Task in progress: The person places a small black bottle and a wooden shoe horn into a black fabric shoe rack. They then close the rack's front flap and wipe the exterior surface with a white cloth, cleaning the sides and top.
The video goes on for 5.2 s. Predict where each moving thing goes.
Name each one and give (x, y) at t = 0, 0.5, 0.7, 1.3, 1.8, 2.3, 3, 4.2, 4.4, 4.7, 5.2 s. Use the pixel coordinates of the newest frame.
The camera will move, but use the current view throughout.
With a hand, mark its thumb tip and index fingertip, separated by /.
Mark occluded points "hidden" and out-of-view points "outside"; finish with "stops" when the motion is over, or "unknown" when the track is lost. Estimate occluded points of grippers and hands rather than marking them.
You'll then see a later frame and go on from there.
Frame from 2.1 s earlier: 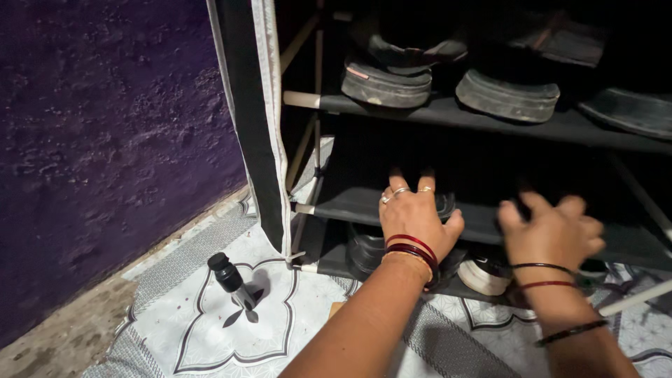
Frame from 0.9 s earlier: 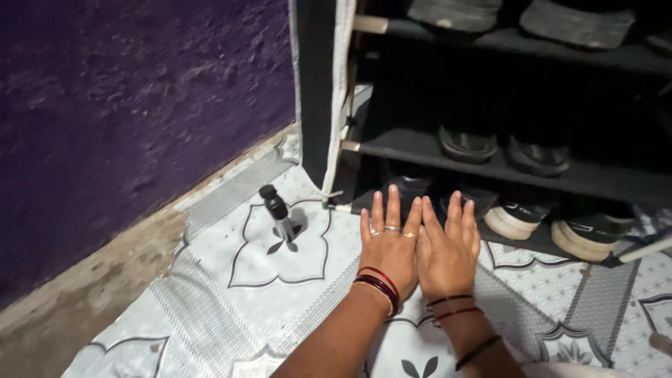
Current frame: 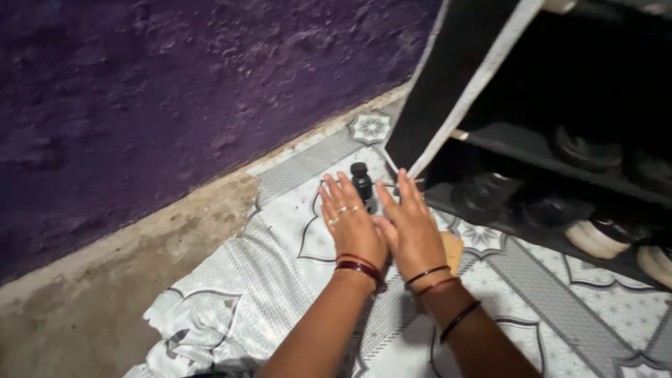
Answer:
small black bottle: (362, 186) (364, 187) (365, 186) (467, 138) hidden hidden hidden hidden hidden hidden hidden
left hand: (373, 217)/(339, 175) (356, 201)/(349, 176) (360, 200)/(355, 178) (451, 168)/(451, 119) unknown
right hand: (376, 220)/(378, 181) (356, 202)/(373, 173) (355, 194)/(362, 170) (454, 150)/(470, 112) unknown

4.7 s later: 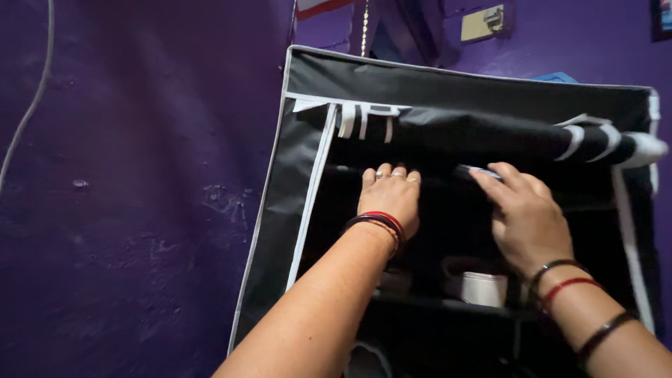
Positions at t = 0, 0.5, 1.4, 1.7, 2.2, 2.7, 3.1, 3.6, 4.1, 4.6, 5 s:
left hand: (402, 205)/(410, 187) (402, 205)/(413, 184) (414, 213)/(413, 174) (406, 229)/(409, 192) (366, 324)/(367, 273) outside outside outside outside outside outside
right hand: (499, 209)/(471, 171) (486, 192)/(466, 160) (432, 205)/(437, 178) (418, 231)/(419, 192) (374, 325)/(378, 277) outside outside outside outside outside outside

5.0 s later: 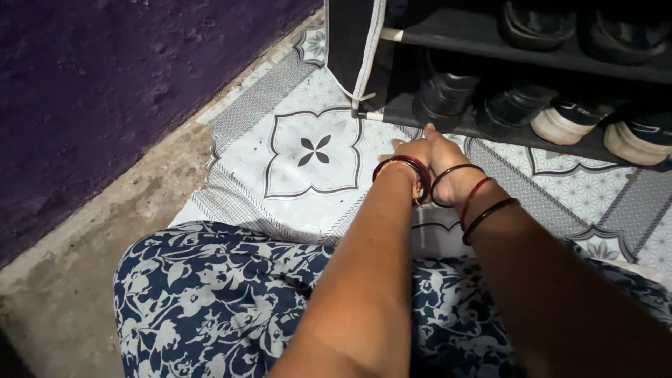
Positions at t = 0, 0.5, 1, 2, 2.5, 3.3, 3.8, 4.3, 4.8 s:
left hand: (423, 142)/(412, 143) (442, 132)/(429, 133) (540, 8)/(500, 33) unknown
right hand: (427, 123)/(394, 144) (444, 103)/(423, 124) (526, 10)/(504, 26) unknown

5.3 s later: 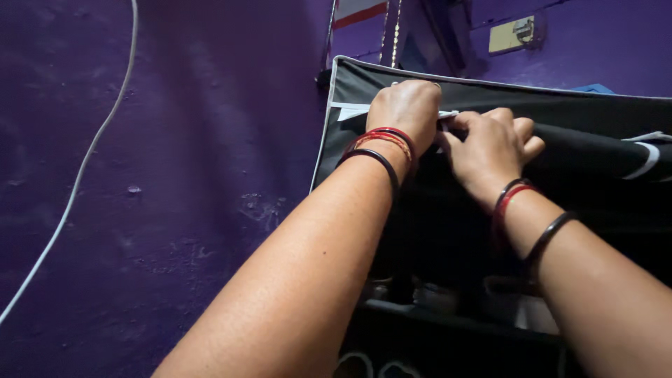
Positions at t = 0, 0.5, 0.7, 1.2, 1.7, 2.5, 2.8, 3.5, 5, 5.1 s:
black fabric shoe rack flap: (546, 145) (543, 171) (532, 167) (519, 163) (525, 163) (517, 201) (549, 292) (535, 301) (442, 252) (442, 252)
left hand: (427, 115)/(426, 108) (427, 80)/(432, 76) (467, 128)/(472, 112) (612, 181)/(596, 160) (615, 170)/(610, 178) (630, 238)/(643, 220) (534, 269)/(521, 191) (477, 260)/(480, 207) (361, 193)/(364, 177) (358, 189)/(364, 169)
right hand: (442, 138)/(453, 129) (439, 190)/(444, 174) (547, 165)/(553, 144) (630, 184)/(631, 156) (641, 180)/(638, 163) (630, 165)/(635, 144) (564, 266)/(563, 222) (535, 305)/(547, 255) (392, 177)/(377, 142) (391, 165)/(379, 143)

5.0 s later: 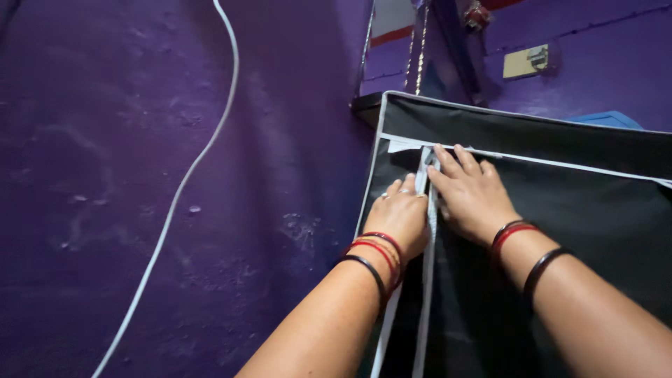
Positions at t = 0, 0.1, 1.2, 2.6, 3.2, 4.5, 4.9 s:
left hand: (419, 218)/(421, 203) (417, 214)/(421, 195) (414, 203)/(417, 180) (414, 288)/(415, 243) (407, 357)/(405, 308) outside outside
right hand: (447, 203)/(432, 169) (446, 191)/(434, 170) (442, 191)/(434, 165) (418, 304)/(416, 254) outside/(404, 323) outside outside

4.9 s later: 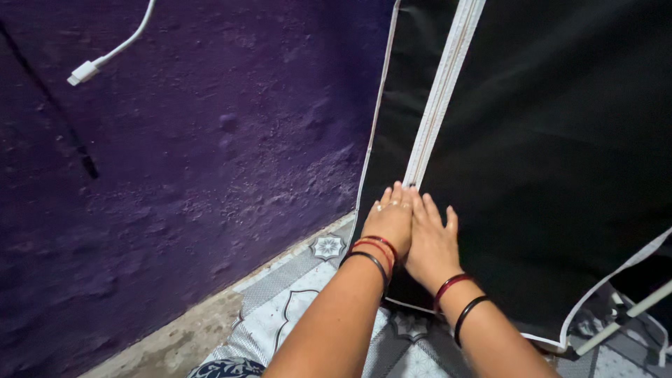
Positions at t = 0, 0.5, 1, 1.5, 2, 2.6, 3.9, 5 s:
left hand: (405, 213)/(407, 185) (397, 239)/(397, 213) (388, 264)/(390, 238) (385, 274)/(385, 249) (381, 285)/(382, 260) (377, 299)/(378, 278) (437, 271)/(443, 243) outside
right hand: (399, 243)/(405, 198) (394, 262)/(396, 224) (388, 278)/(389, 247) (383, 286)/(385, 257) (385, 300)/(385, 271) (368, 319)/(376, 287) (444, 277)/(452, 245) outside

